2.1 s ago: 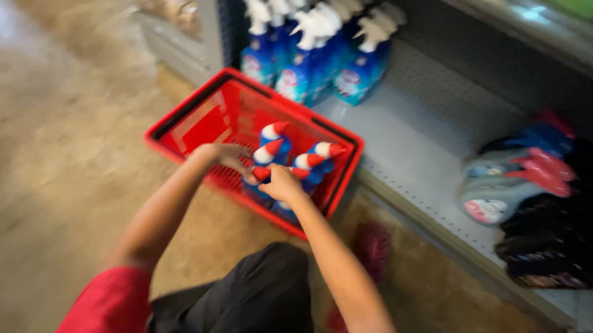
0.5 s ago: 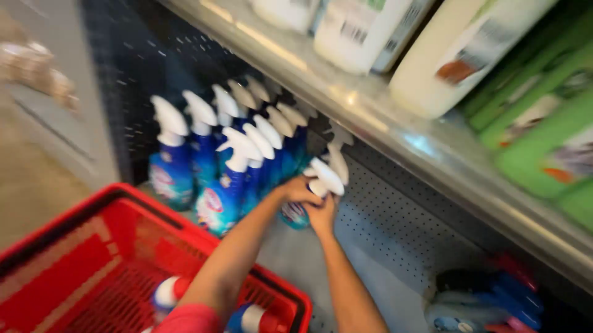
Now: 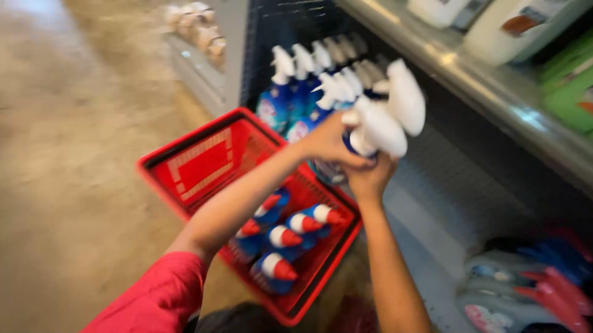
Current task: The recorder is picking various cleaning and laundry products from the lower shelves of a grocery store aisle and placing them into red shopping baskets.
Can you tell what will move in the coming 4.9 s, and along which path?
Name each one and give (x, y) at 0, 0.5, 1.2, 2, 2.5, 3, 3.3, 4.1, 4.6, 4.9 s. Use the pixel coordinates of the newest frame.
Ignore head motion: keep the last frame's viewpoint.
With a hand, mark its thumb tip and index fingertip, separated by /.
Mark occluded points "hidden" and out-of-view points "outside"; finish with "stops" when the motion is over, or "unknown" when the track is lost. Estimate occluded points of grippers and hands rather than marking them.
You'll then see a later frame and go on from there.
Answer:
pair of blue Clorox spray bottles: (361, 139) (239, 172) (244, 181) stops
blue Clorox spray bottle: hidden (401, 126) (401, 126) (401, 126) (389, 129) (384, 145) (339, 169) (217, 217) (214, 209) (214, 209)
pair of blue Clorox spray bottles: (317, 111) (317, 111) (317, 111) (317, 111) (317, 111) (317, 111) (317, 111) (317, 111) (317, 111) (322, 126)
left hand: (368, 163)/(377, 133) (250, 179)/(254, 149) (228, 198)/(227, 184) (361, 115)/(368, 86) (359, 117)/(365, 86) (350, 118)/(366, 87) (342, 109)/(351, 82) (226, 183)/(224, 182) (323, 104)/(348, 76) (326, 111)/(343, 87)
right hand: (340, 153)/(366, 130) (229, 182)/(251, 151) (278, 188)/(284, 173) (398, 138)/(435, 121) (396, 113)/(406, 92) (401, 120)/(419, 103) (366, 132)/(395, 114) (208, 210)/(219, 192) (328, 109)/(355, 85) (322, 111)/(344, 90)

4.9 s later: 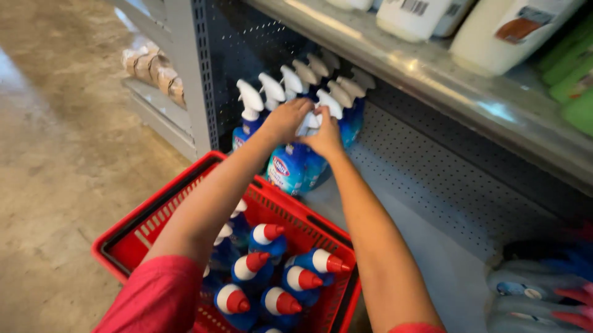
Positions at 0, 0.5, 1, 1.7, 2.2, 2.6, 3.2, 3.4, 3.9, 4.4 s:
red shopping basket: (232, 254) (232, 254) (232, 254) (232, 254) (232, 254) (232, 254) (222, 261) (229, 264) (240, 282) (259, 287)
pair of blue Clorox spray bottles: (296, 155) (289, 151) (186, 150) (161, 196) (180, 210) (172, 223) stops
left hand: (300, 135)/(313, 108) (276, 139)/(307, 110) (156, 178)/(172, 115) (158, 168)/(161, 133) (163, 197)/(162, 179) (218, 203)/(217, 173) (350, 284)/(360, 259) (354, 283)/(362, 256) (366, 294)/(373, 255) (347, 272)/(347, 235)
right hand: (295, 137)/(315, 111) (299, 134)/(306, 122) (223, 71)/(224, 62) (188, 141)/(162, 133) (207, 175)/(201, 169) (230, 203)/(225, 182) (335, 290)/(362, 263) (339, 285)/(359, 261) (336, 287)/(367, 263) (321, 301)/(336, 265)

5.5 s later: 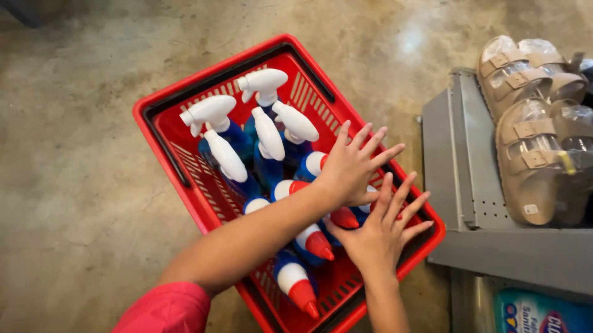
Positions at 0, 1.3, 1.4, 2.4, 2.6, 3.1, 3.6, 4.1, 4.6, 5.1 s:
red shopping basket: (287, 190) hidden hidden hidden hidden hidden hidden (65, 34) stops
red shopping basket: hidden outside outside outside outside outside outside (361, 321) (278, 192) (270, 185)
left hand: (384, 198)/(400, 147) outside outside outside outside outside (371, 312)/(378, 304) (320, 219)/(341, 200) (236, 103)/(252, 87) (230, 130)/(242, 84)
right hand: (327, 224)/(392, 178) outside outside outside outside outside outside outside (309, 269)/(342, 247) (298, 259)/(313, 243)

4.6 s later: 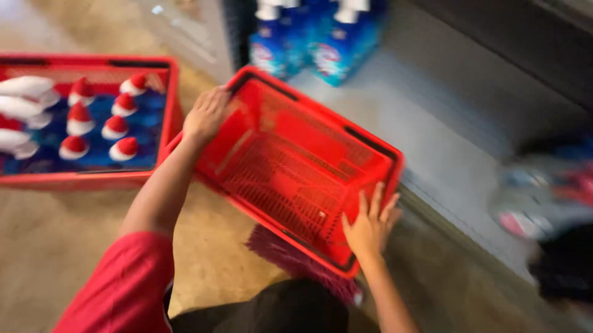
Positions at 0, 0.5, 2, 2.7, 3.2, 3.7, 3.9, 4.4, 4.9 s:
pair of blue Clorox spray bottles: (275, 42) (275, 42) (256, 29) (246, 126) (266, 136) (261, 145) (259, 140) (255, 134) (255, 134)
blue Clorox spray bottle: hidden outside outside outside outside outside outside outside (291, 10)
blue Clorox spray bottle: (335, 48) (335, 48) (335, 48) (335, 48) (335, 48) (335, 48) (335, 48) (335, 48) (324, 34)
left hand: (222, 116)/(228, 95) (228, 140)/(218, 97) (258, 51)/(250, 15) (261, 138)/(246, 116) (270, 150)/(257, 128) (263, 156)/(257, 127) (238, 158)/(240, 154) (283, 17)/outside (300, 11)/outside
right hand: (348, 223)/(367, 192) (335, 219)/(343, 201) (239, 38)/(245, 9) (254, 138)/(238, 117) (277, 143)/(279, 118) (261, 148)/(282, 136) (259, 153)/(276, 126) (331, 46)/(354, 28) (318, 33)/(344, 20)

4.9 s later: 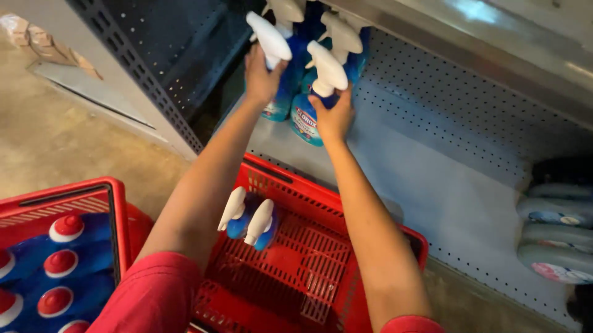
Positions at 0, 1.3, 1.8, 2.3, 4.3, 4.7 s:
blue Clorox spray bottle: (273, 74) (298, 253) (293, 241) (288, 247) stops
blue Clorox spray bottle: (317, 97) (343, 296) (307, 251) (310, 259) stops
pair of blue Clorox spray bottles: (292, 32) (292, 32) (292, 32) (292, 32) hidden (278, 331)
pair of blue Clorox spray bottles: (345, 51) (345, 51) (345, 51) (345, 51) (435, 217) (408, 330)
left hand: (282, 66)/(265, 42) (298, 266)/(316, 249) (292, 261)/(302, 225) (289, 178)/(296, 160) unknown
right hand: (309, 97)/(338, 78) (363, 296)/(353, 275) (323, 239)/(314, 220) (356, 176)/(354, 161) (449, 231)/(490, 215) outside

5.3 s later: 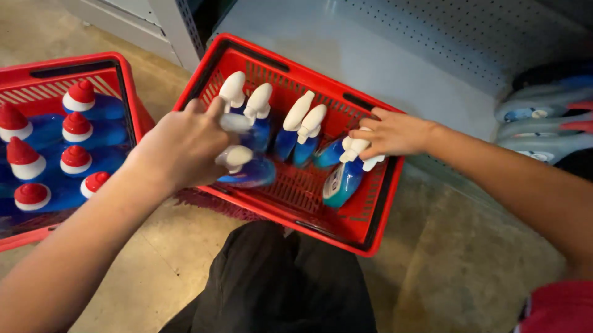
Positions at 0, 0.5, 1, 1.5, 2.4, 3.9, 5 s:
pair of blue Clorox spray bottles: (241, 153) (229, 146) (226, 140) (220, 143) (217, 143) (245, 148) (245, 148)
pair of blue Clorox spray bottles: (345, 165) (337, 163) (327, 171) (323, 156) (286, 167) (309, 104) (309, 104)
left hand: (225, 165)/(230, 131) (213, 124)/(202, 119) (262, 138)/(242, 120) (251, 151)/(252, 128) (247, 152)/(247, 128) (252, 98)/(249, 70) (250, 101)/(249, 91)
right hand: (375, 158)/(367, 160) (374, 169)/(359, 162) (337, 184)/(358, 159) (350, 159)/(366, 137) (296, 164)/(321, 159) outside unknown

